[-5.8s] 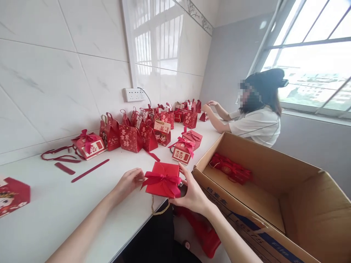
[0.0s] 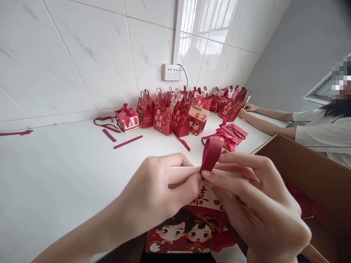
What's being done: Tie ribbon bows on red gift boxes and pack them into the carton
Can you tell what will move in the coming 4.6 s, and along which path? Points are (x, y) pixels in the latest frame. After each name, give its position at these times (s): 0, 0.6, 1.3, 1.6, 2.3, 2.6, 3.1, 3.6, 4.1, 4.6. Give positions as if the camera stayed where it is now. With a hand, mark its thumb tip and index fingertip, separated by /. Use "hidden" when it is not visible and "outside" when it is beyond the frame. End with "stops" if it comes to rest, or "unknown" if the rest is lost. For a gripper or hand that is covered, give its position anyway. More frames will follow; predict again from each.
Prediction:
red gift box with cartoon wedding couple: (188, 213) (188, 214) (189, 217) (190, 214) (188, 214) (193, 214) (198, 201) (197, 217) (203, 219) (202, 215)
left hand: (200, 175)/(187, 193) (197, 169)/(192, 186) (200, 176)/(187, 188) (199, 177)/(187, 189) (200, 177)/(188, 186) (203, 181)/(193, 190) (206, 175)/(196, 180) (206, 180)/(199, 189) (208, 178)/(200, 188) (210, 187)/(200, 190)
right hand: (219, 181)/(205, 177) (212, 173)/(203, 169) (219, 175)/(200, 174) (218, 173)/(203, 172) (218, 173)/(201, 172) (212, 178)/(213, 166) (209, 168)/(212, 151) (209, 177)/(206, 170) (214, 176)/(210, 173) (222, 169)/(221, 171)

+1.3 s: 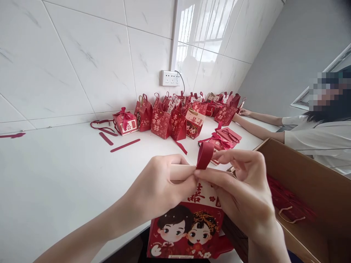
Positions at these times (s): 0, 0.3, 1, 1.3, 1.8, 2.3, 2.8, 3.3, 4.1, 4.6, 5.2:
red gift box with cartoon wedding couple: (187, 216) (188, 214) (186, 213) (191, 214) (195, 201) (195, 217) (200, 218) (199, 215) (209, 211) (244, 235) (203, 213)
left hand: (197, 177)/(185, 188) (196, 178)/(185, 189) (197, 178)/(186, 186) (200, 182)/(191, 190) (202, 176)/(193, 181) (202, 181)/(196, 189) (204, 178)/(197, 189) (206, 187)/(197, 190) (211, 187)/(204, 194) (218, 184)/(209, 166) (213, 182)/(207, 186)
right hand: (215, 175)/(197, 175) (213, 174)/(200, 173) (213, 173)/(198, 173) (208, 179)/(209, 167) (205, 169)/(208, 153) (205, 177)/(202, 172) (210, 176)/(206, 174) (217, 169)/(216, 172) (222, 173)/(223, 177) (250, 164)/(226, 165) (241, 160)/(228, 159)

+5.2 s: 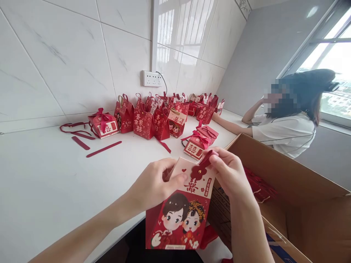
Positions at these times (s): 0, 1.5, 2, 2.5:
red gift box with cartoon wedding couple: (180, 205) hidden hidden (339, 240)

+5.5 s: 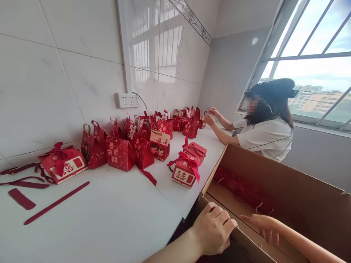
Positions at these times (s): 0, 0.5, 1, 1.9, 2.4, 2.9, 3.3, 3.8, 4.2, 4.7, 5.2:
red gift box with bow and gold characters: (195, 153) (190, 152) (195, 149) (180, 201) (129, 239) (109, 259) (125, 248) (123, 252) (129, 249) (145, 240) (145, 238)
left hand: (231, 235)/(233, 223) (234, 223)/(228, 219) (229, 230)/(230, 222) (120, 191)/(129, 166) (112, 222)/(116, 188) (91, 247)/(83, 233) (119, 245)/(115, 201) (111, 243)/outside (120, 243)/outside (136, 248)/outside outside
right hand: (233, 200)/(245, 210) (192, 148)/(196, 144) (194, 146)/(199, 139) (201, 219)/(189, 160) outside/(164, 214) (154, 226)/(152, 205) (152, 252)/(150, 243) (128, 246)/(134, 219) (129, 239)/(130, 221) (146, 227)/(145, 217) (150, 218)/(145, 222)

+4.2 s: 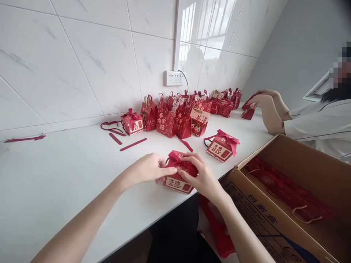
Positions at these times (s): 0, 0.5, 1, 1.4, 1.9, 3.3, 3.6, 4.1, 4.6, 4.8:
red gift box with bow and gold characters: (180, 173) (190, 173) (190, 172) (189, 174) (190, 173) stops
left hand: (177, 167)/(164, 176) (186, 173)/(177, 187) (187, 184)/(176, 197) (182, 189)/(173, 203) (172, 156)/(167, 156) (191, 164)/(191, 165) stops
right hand: (180, 169)/(179, 161) (190, 167)/(189, 162) (193, 164)/(188, 165) (192, 164)/(188, 167) (206, 157)/(203, 155) (204, 175)/(213, 191) (203, 171)/(211, 186) (200, 161)/(198, 163) (202, 166)/(193, 160) (204, 166)/(196, 161)

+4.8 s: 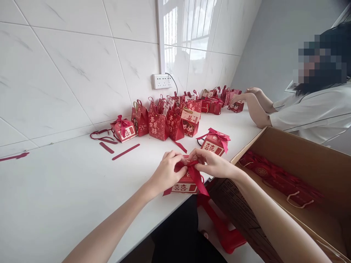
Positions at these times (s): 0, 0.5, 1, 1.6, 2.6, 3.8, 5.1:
red gift box with bow and gold characters: (186, 175) (186, 177) (188, 177) (187, 175) (187, 174) (188, 176) (203, 181)
left hand: (185, 166)/(187, 167) (186, 167)/(188, 166) (187, 167)/(188, 166) (175, 149)/(165, 167) (182, 160)/(176, 162) (179, 167)/(170, 172) (196, 197)/(191, 157)
right hand: (198, 166)/(189, 163) (197, 165)/(193, 163) (199, 165)/(196, 164) (203, 148)/(206, 169) (195, 157)/(199, 166) (199, 160)/(200, 164) (209, 202)/(215, 160)

